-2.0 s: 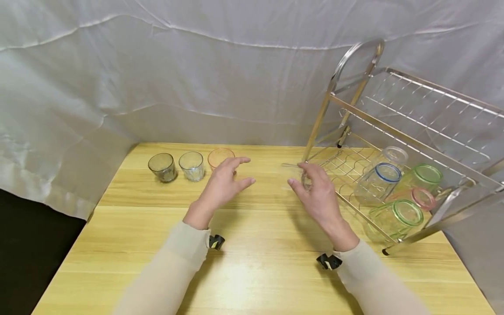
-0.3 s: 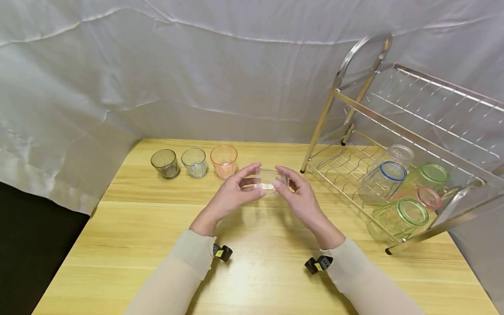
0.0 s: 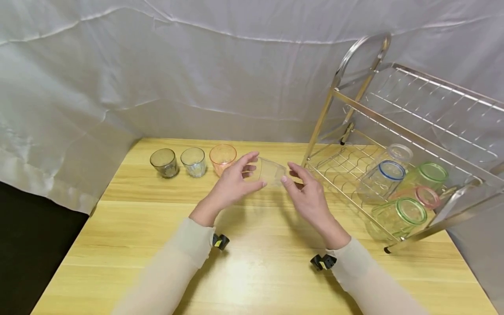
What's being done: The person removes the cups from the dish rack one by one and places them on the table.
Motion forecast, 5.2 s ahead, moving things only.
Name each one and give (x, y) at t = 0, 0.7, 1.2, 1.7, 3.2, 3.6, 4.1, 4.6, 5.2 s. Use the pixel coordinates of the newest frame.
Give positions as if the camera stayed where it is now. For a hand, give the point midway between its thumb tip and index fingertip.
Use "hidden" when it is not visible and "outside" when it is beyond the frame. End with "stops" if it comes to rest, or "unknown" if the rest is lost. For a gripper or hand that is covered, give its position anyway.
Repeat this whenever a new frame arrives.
small clear glass cup: (270, 172) (260, 158) (260, 162) stops
large blue-tinted cup: (381, 182) (381, 182) (381, 182) (381, 182) (381, 182) (381, 182) (381, 182) (372, 187) (370, 187)
left hand: (265, 166) (266, 151) (266, 154) (266, 157) (264, 160) stops
right hand: (287, 170) (319, 181) (320, 185) (320, 186) (320, 186) (320, 185) (337, 168) (377, 157) (378, 167)

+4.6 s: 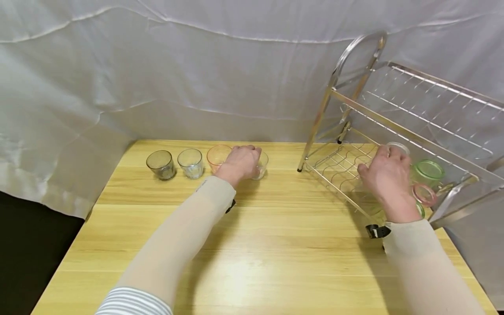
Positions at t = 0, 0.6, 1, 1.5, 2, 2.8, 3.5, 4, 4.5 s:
large blue-tinted cup: (370, 186) (368, 186) (369, 185) (368, 183) (355, 168) (327, 166) (287, 183) (262, 192) (256, 195)
left hand: (261, 161) (262, 161) (262, 160) (264, 157) (266, 152) (260, 161) (254, 180) (254, 184) (250, 190)
right hand: (374, 155) (376, 166) (377, 166) (373, 164) (359, 157) (331, 163) (293, 178) (272, 184) (266, 186)

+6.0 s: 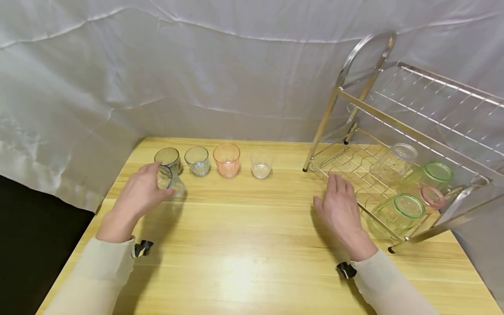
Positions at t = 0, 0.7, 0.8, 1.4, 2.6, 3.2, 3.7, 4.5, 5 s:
large blue-tinted cup: (166, 181) (156, 186) stops
large clear cup: (395, 164) (395, 164) (395, 164) (395, 164) (395, 164) (395, 164) (395, 164) (383, 169) (381, 168)
left hand: (169, 175) (157, 177) (157, 176) (157, 175) (153, 179) stops
right hand: (326, 185) (327, 187) (327, 187) (327, 187) (327, 188) (333, 179) (368, 146) (392, 152) (391, 153)

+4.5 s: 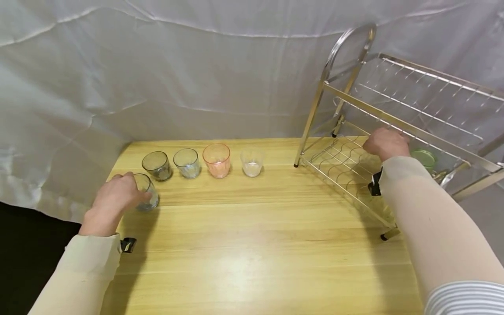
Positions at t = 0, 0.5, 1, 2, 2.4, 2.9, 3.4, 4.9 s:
large blue-tinted cup: (145, 192) (145, 191) (146, 192) (131, 191) stops
large clear cup: (372, 160) (369, 159) (363, 155) (332, 153) (321, 153) (298, 163) (271, 180) (249, 186)
left hand: (141, 188) (141, 189) (141, 187) (185, 173) (217, 176) (245, 179) (256, 180) (248, 180)
right hand: (379, 142) (378, 143) (370, 142) (341, 136) (326, 144) (302, 156) (278, 170) (288, 171)

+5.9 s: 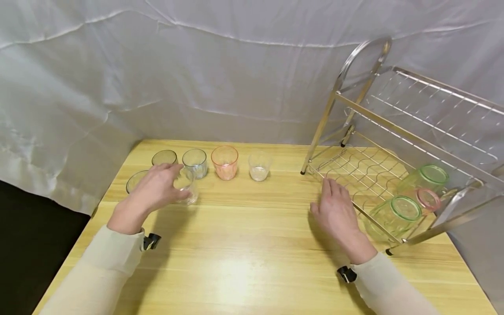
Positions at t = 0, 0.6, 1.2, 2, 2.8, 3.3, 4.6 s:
large green-tinted cup: (393, 218) (393, 218) (393, 218) (393, 218) (393, 218) (393, 218) (379, 221)
right hand: (322, 191) (323, 192) (323, 192) (323, 192) (323, 192) (323, 192) (385, 189)

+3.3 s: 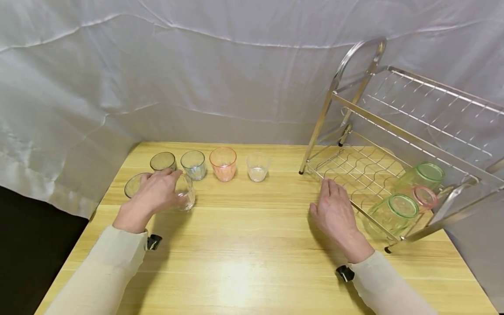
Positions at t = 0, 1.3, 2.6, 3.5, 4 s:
large green-tinted cup: (391, 216) (378, 219) (360, 182) (321, 176) (294, 188)
left hand: (186, 185) (186, 185) (186, 184) (224, 181) (253, 187)
right hand: (321, 191) (383, 187) (360, 171) (322, 173) (298, 180)

